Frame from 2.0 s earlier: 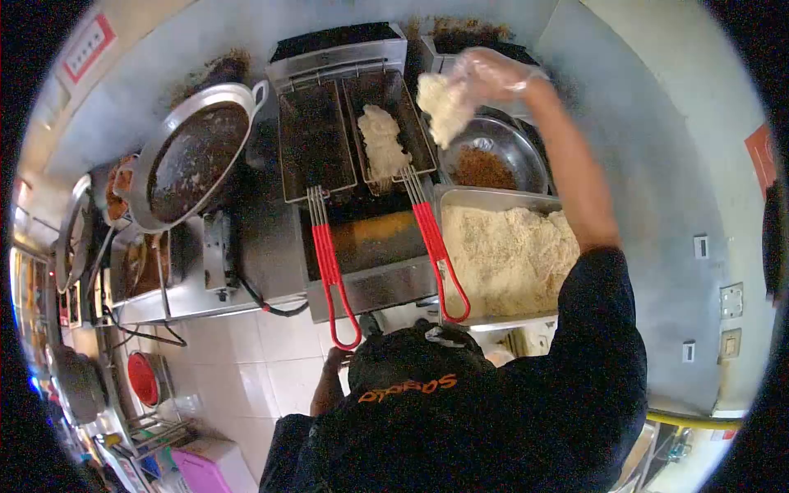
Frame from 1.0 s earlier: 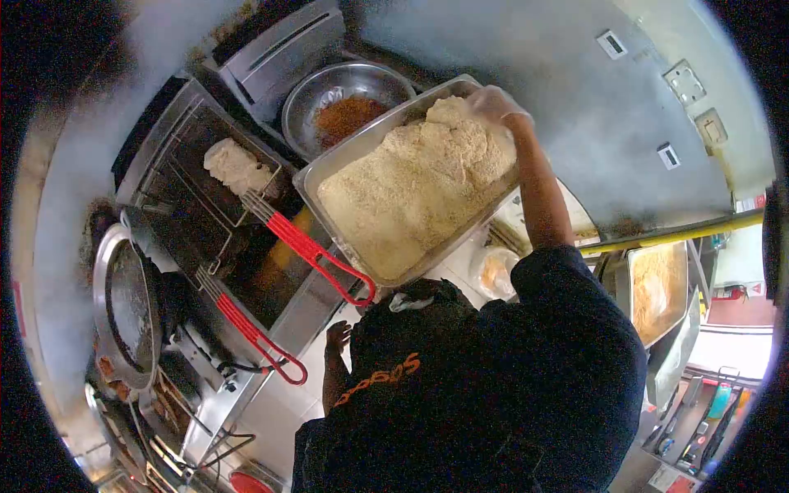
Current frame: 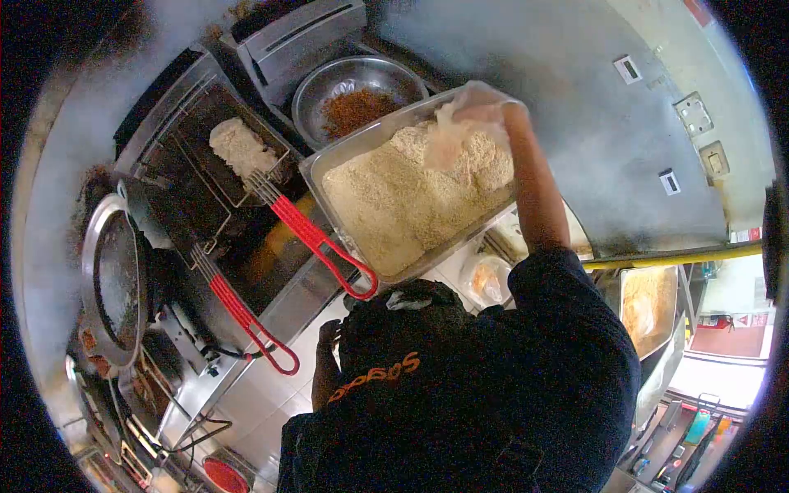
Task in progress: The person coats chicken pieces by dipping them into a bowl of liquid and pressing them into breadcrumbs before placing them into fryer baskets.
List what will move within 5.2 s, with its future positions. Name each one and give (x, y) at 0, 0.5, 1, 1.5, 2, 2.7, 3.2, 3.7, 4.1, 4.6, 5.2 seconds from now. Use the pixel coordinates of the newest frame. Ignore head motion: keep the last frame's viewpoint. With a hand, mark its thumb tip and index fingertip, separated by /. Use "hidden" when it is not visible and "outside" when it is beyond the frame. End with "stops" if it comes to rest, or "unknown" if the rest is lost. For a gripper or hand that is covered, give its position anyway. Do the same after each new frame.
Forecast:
breaded chicken piece: (446, 138) (455, 140) (368, 116) (248, 161) (248, 161) (248, 161) (248, 161) (248, 161) (248, 161) hidden hidden
breaded chicken piece: hidden hidden hidden hidden (467, 162) (437, 145) (430, 153) (417, 152) (303, 113) (237, 147) (237, 147)
left hand: (335, 321)/(339, 319) (336, 327)/(341, 325) (329, 328)/(335, 324) (328, 335)/(334, 332) (327, 320)/(331, 318) (335, 331)/(340, 330) (338, 330)/(342, 327) (327, 328)/(335, 324) (326, 331)/(335, 330) (309, 317)/(319, 318) (332, 300)/(340, 304)
right hand: (460, 123)/(465, 111) (441, 138)/(441, 125) (350, 106)/(331, 86) (305, 141)/(293, 139) (462, 151)/(467, 150) (435, 136)/(431, 130) (418, 151)/(418, 149) (408, 152)/(396, 133) (261, 113)/(246, 102) (376, 164)/(385, 154) (491, 148)/(493, 139)

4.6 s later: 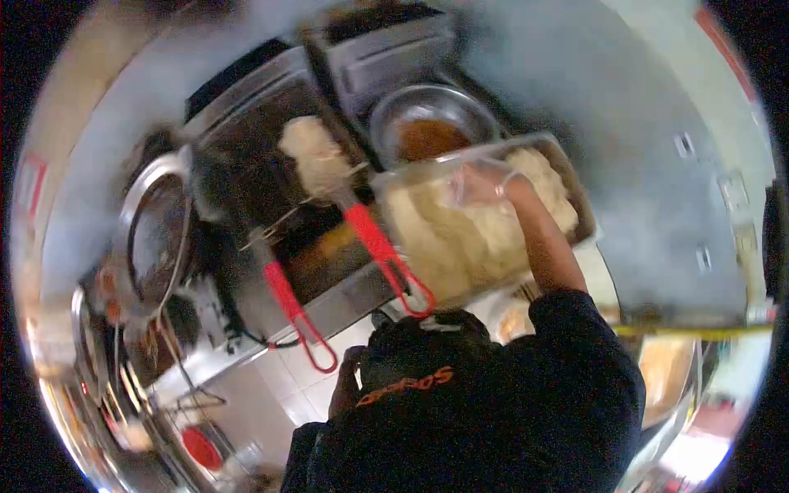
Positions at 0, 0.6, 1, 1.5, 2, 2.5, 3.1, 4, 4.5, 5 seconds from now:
breaded chicken piece: hidden (544, 223) (551, 223) (553, 213) (494, 143) (262, 142) (256, 173) stops
breaded chicken piece: hidden hidden hidden hidden hidden hidden hidden (535, 195) (510, 177) (522, 177)
left hand: (342, 323)/(351, 326) (369, 313)/(375, 318) (376, 325)/(381, 329) (376, 332)/(379, 330) (366, 349)/(367, 345) (350, 362)/(358, 359) (343, 352)/(350, 349) (364, 335)/(368, 334) (364, 339)/(367, 338) (351, 341)/(361, 342)
right hand: (454, 196)/(462, 188) (548, 199)/(552, 191) (562, 218)/(567, 204) (568, 206)/(569, 186) (498, 162)/(485, 135) (231, 149)/(225, 132) (378, 146)/(377, 141) (530, 191)/(541, 174) (515, 171)/(517, 160) (497, 189)/(492, 166)

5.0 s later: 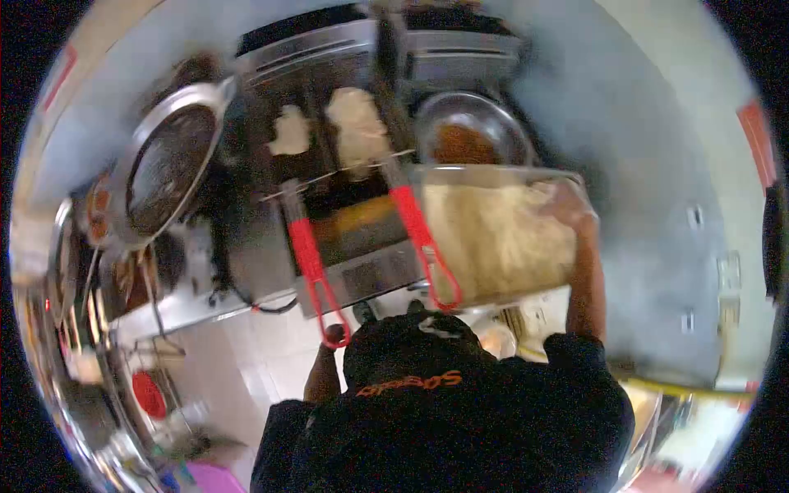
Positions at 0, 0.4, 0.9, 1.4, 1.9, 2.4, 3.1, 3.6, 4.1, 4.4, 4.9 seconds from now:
breaded chicken piece: (547, 207) (375, 115) (295, 164) stops
breaded chicken piece: hidden hidden hidden hidden (548, 227) (536, 195) (516, 184) (297, 117) (293, 126) stops
left hand: (338, 324)/(347, 326) (331, 331)/(338, 330) (331, 346)/(339, 346) (344, 310)/(347, 308) (356, 317)/(359, 317) (359, 328)/(363, 325) (351, 325)/(355, 321) (337, 341)/(342, 341) (342, 332)/(345, 333) (349, 315)/(352, 316) (364, 318)/(367, 319)
right hand: (536, 210)/(535, 189) (359, 118)/(353, 90) (389, 164)/(387, 153) (581, 220)/(581, 216) (567, 221)/(572, 214) (556, 203)/(559, 193) (528, 197)/(514, 171) (291, 138)/(287, 126) (534, 188)/(533, 178) (578, 242)/(581, 241) (573, 253)/(580, 241)

